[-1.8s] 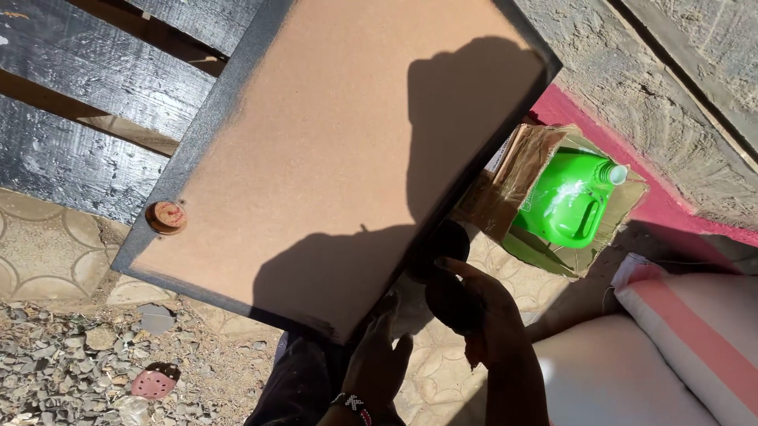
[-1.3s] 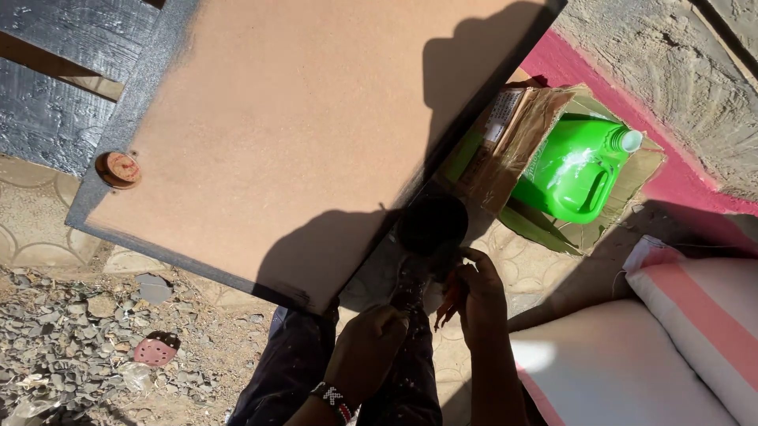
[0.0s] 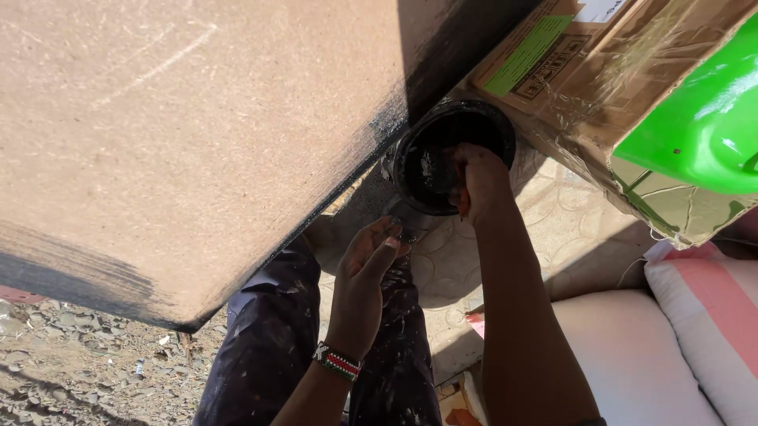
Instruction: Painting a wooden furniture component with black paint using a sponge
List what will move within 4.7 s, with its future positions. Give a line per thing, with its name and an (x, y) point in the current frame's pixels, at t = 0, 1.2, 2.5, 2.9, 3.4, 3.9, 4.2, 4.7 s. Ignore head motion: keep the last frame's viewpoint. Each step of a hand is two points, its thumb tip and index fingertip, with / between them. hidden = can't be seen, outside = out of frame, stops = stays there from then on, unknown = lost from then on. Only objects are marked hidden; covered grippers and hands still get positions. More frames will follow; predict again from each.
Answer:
orange sponge soaked in black paint: (443, 178) outside hidden hidden outside (131, 207) hidden outside
right hand: (454, 163)/(457, 167) outside unknown

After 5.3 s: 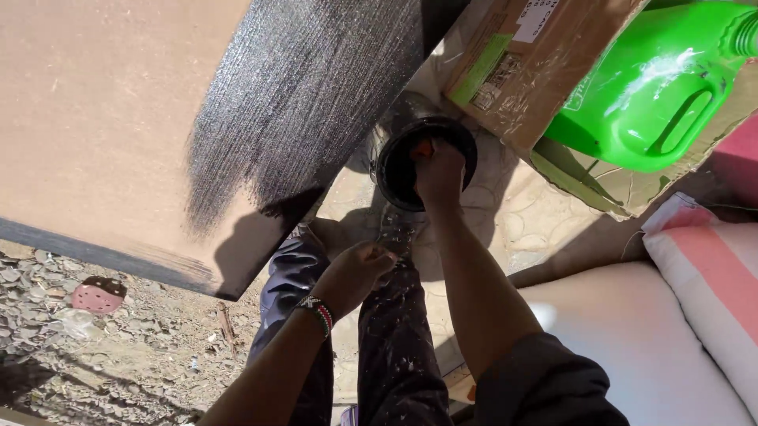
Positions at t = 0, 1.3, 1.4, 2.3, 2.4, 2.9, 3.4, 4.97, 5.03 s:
orange sponge soaked in black paint: (422, 154) (419, 176) (417, 179) outside outside hidden hidden hidden hidden
left hand: (394, 257)/(391, 258) (376, 247)/(385, 259) (379, 256)/(386, 268) unknown
right hand: (428, 147)/(430, 140) (423, 166)/(414, 166) (423, 162)/(410, 160) outside outside unknown

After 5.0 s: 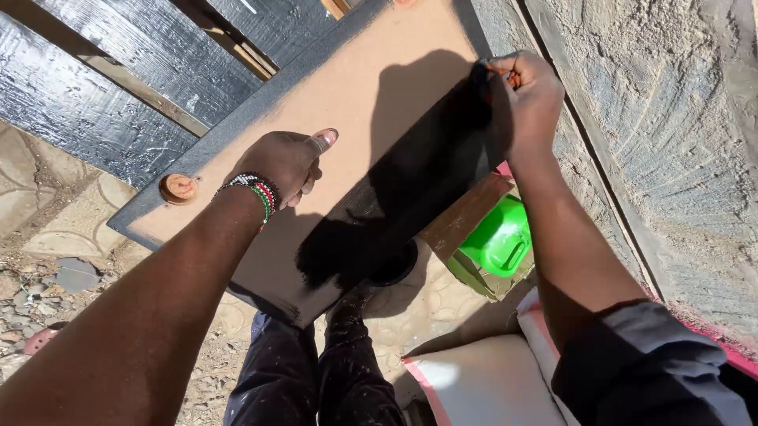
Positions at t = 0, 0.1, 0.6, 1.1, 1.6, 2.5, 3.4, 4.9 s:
orange sponge soaked in black paint: (491, 78) (512, 41) (491, 20) (417, 181) (387, 248) (390, 257) (478, 218) outside
left hand: (332, 126)/(316, 170) (332, 127)/(318, 163) (333, 132)/(322, 164) (394, 293)/(391, 300) (396, 293)/(387, 281) (386, 290)/(371, 281) (369, 250)/(362, 274) (319, 26)/outside
right hand: (478, 80)/(475, 73) (498, 53)/(500, 51) (493, 47)/(486, 41) (361, 321)/(360, 310) (386, 249)/(386, 249) (393, 249)/(395, 254) (480, 213)/(469, 198) (499, 17)/(499, 11)

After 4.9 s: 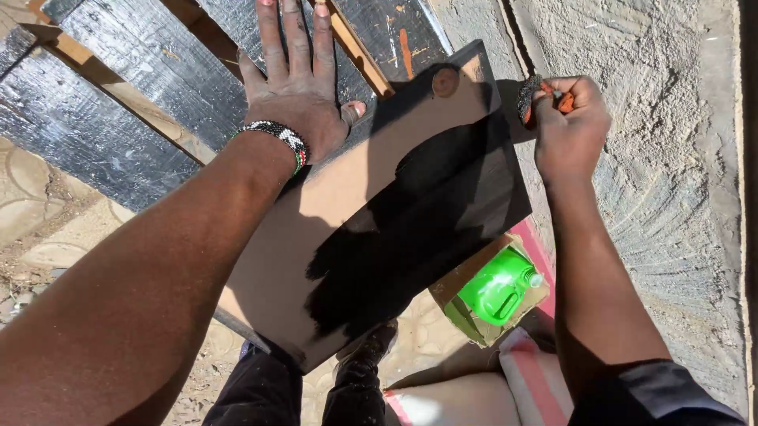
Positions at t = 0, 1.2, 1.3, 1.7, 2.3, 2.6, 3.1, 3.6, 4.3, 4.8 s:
orange sponge soaked in black paint: (539, 99) (376, 187) (407, 165) (493, 104) (317, 225) (506, 60) (497, 49) (244, 288) (423, 357) (416, 294)
left hand: (366, 104)/(323, 14) (367, 119)/(326, 20) (350, 116)/(327, 24) (361, 132)/(325, 26) (361, 122)/(331, 22) (351, 131)/(327, 23) (349, 126)/(324, 21) (372, 107)/(323, 22) (403, 402)/(414, 384) (343, 388)/(350, 359)
right hand: (528, 112)/(529, 108) (401, 172)/(396, 162) (419, 171)/(414, 163) (482, 122)/(484, 110) (343, 230)/(330, 215) (492, 78)/(490, 72) (506, 63)/(506, 45) (248, 273)/(250, 267) (425, 346)/(422, 335) (425, 294)/(418, 276)

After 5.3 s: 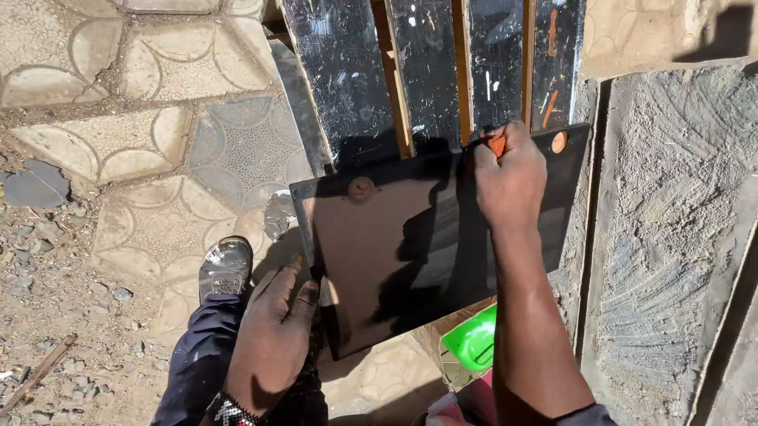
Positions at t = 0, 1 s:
orange sponge soaked in black paint: (491, 144) (377, 315)
left hand: (308, 286)/(300, 256) (359, 368)/(353, 353)
right hand: (489, 154)/(482, 151) (375, 319)/(374, 316)

